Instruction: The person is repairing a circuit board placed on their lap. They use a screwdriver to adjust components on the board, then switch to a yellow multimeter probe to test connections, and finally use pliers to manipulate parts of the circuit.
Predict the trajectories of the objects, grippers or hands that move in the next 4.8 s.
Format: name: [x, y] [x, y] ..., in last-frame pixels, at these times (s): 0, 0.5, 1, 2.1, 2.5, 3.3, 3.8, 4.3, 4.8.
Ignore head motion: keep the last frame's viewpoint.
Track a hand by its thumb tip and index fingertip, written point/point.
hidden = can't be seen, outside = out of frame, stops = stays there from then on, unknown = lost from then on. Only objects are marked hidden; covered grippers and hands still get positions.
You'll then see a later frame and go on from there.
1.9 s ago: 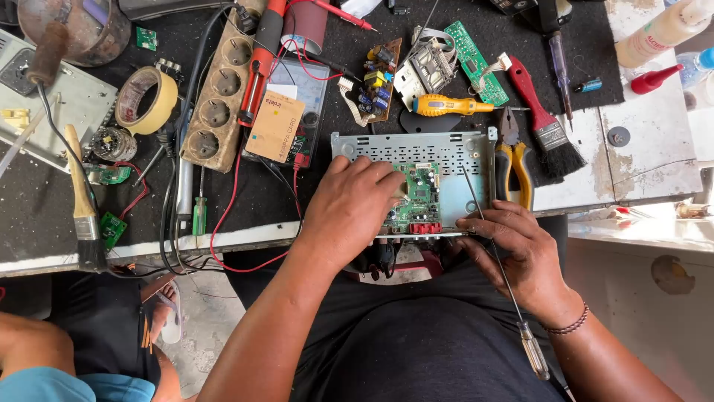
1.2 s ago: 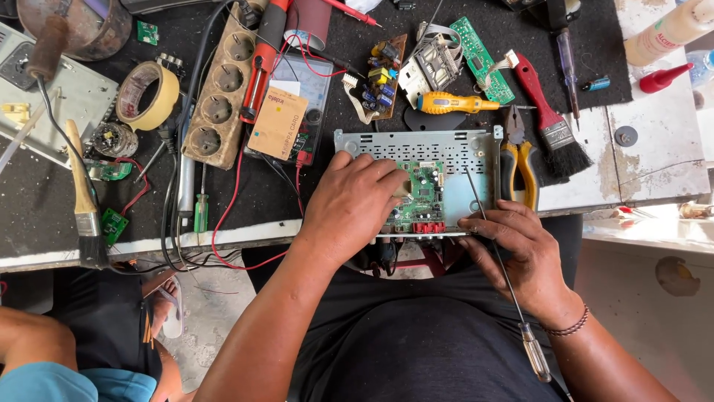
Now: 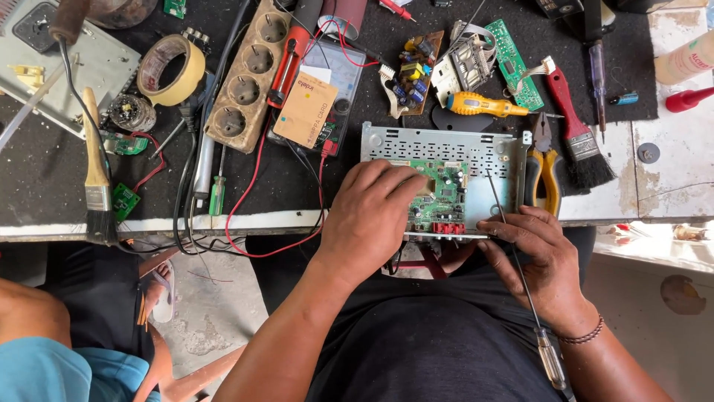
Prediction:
long screwdriver with clear amber handle: [522, 279] [520, 280] [517, 280] [512, 278] [512, 279] [509, 273] [495, 272] [643, 283] [620, 241]
left hand: [405, 201]/[424, 183] [407, 194]/[428, 178] [404, 194]/[425, 173] [402, 200]/[411, 158] [397, 197]/[412, 158] [403, 195]/[414, 157] [403, 195]/[414, 157] [407, 191]/[415, 152] [478, 243]/[470, 196]
right hand: [480, 243]/[483, 229] [479, 241]/[482, 230] [478, 241]/[479, 233] [479, 243]/[478, 234] [479, 244]/[479, 236] [473, 244]/[479, 218] [464, 240]/[462, 213] [564, 233]/[549, 203] [539, 218]/[519, 220]

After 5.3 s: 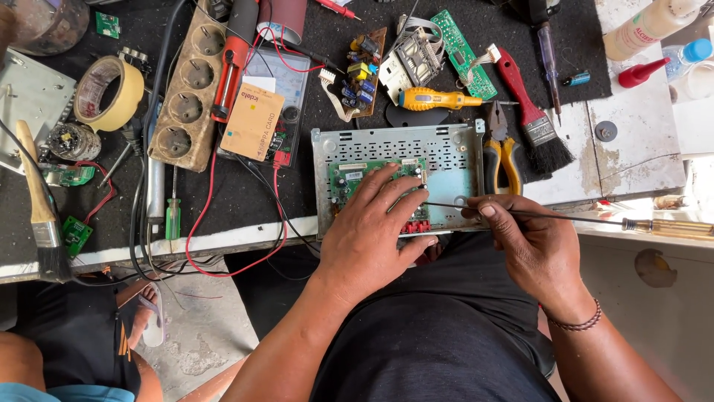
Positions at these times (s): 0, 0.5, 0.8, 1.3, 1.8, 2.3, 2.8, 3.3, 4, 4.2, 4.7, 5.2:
long screwdriver with clear amber handle: [575, 219] [573, 217] [575, 206] [566, 152] [551, 140] [461, 111] [483, 127] [495, 133] [490, 159] [506, 181] [486, 183] [470, 191]
left hand: [430, 238]/[425, 195] [430, 239]/[424, 194] [442, 235]/[428, 191] [456, 202]/[452, 154] [449, 206]/[450, 183] [438, 189]/[437, 167] [442, 197]/[443, 173] [442, 195]/[444, 178] [447, 213]/[443, 185] [447, 251]/[431, 179] [438, 243]/[431, 172] [437, 245]/[428, 170]
right hand: [485, 205]/[471, 214] [484, 204]/[470, 216] [473, 203]/[468, 200] [462, 181]/[462, 182] [509, 179]/[510, 175] [499, 198]/[522, 133] [518, 180]/[538, 130] [523, 125]/outside [525, 159]/[574, 86] [516, 197]/[576, 132] [585, 155]/[527, 144] [507, 191]/[538, 163]

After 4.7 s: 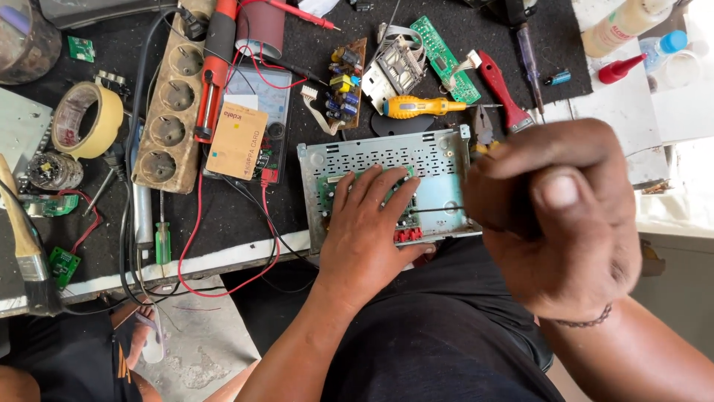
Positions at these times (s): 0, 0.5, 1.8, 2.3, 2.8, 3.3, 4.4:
long screwdriver with clear amber handle: [464, 209] [453, 209] [437, 210] [476, 222] [477, 220] [486, 225] [472, 224]
left hand: [429, 250]/[417, 182] [427, 252]/[414, 180] [429, 251]/[414, 181] [421, 224]/[444, 198] [425, 221]/[444, 212] [422, 225]/[443, 205] [417, 219]/[435, 209]
right hand: [557, 183]/[502, 169] [488, 206]/[516, 182] [446, 258]/[525, 249] [469, 285]/[546, 261] [518, 307]/[582, 288] [489, 303]/[527, 291] [533, 302]/[580, 271]

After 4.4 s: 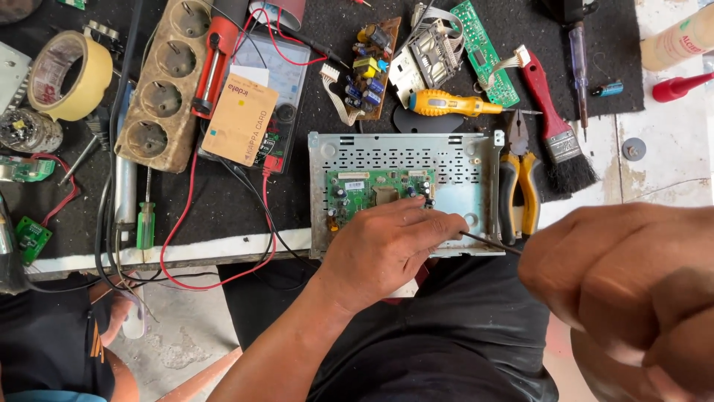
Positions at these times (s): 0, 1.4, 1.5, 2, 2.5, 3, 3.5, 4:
long screwdriver with clear amber handle: [517, 251] [558, 179] [560, 180] [558, 180] [561, 179] [563, 176] [565, 176] [557, 146]
left hand: [439, 231]/[462, 222] [449, 221]/[463, 199] [450, 221]/[463, 201] [449, 221]/[464, 202] [446, 221]/[462, 200] [449, 221]/[461, 197] [444, 219]/[466, 196] [443, 218]/[461, 193]
right hand: [633, 390]/[694, 350] outside outside outside outside outside outside [518, 214]/[540, 156]

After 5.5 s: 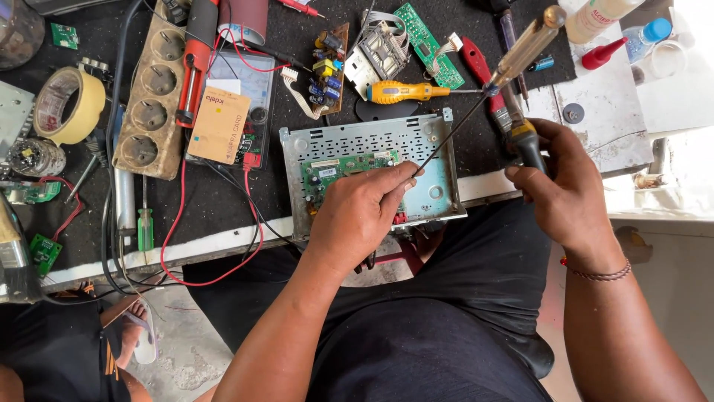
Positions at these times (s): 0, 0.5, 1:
pliers with yellow and black handles: [522, 135] outside hidden
right hand: [515, 170]/[526, 127] [657, 102]/[658, 27] unknown

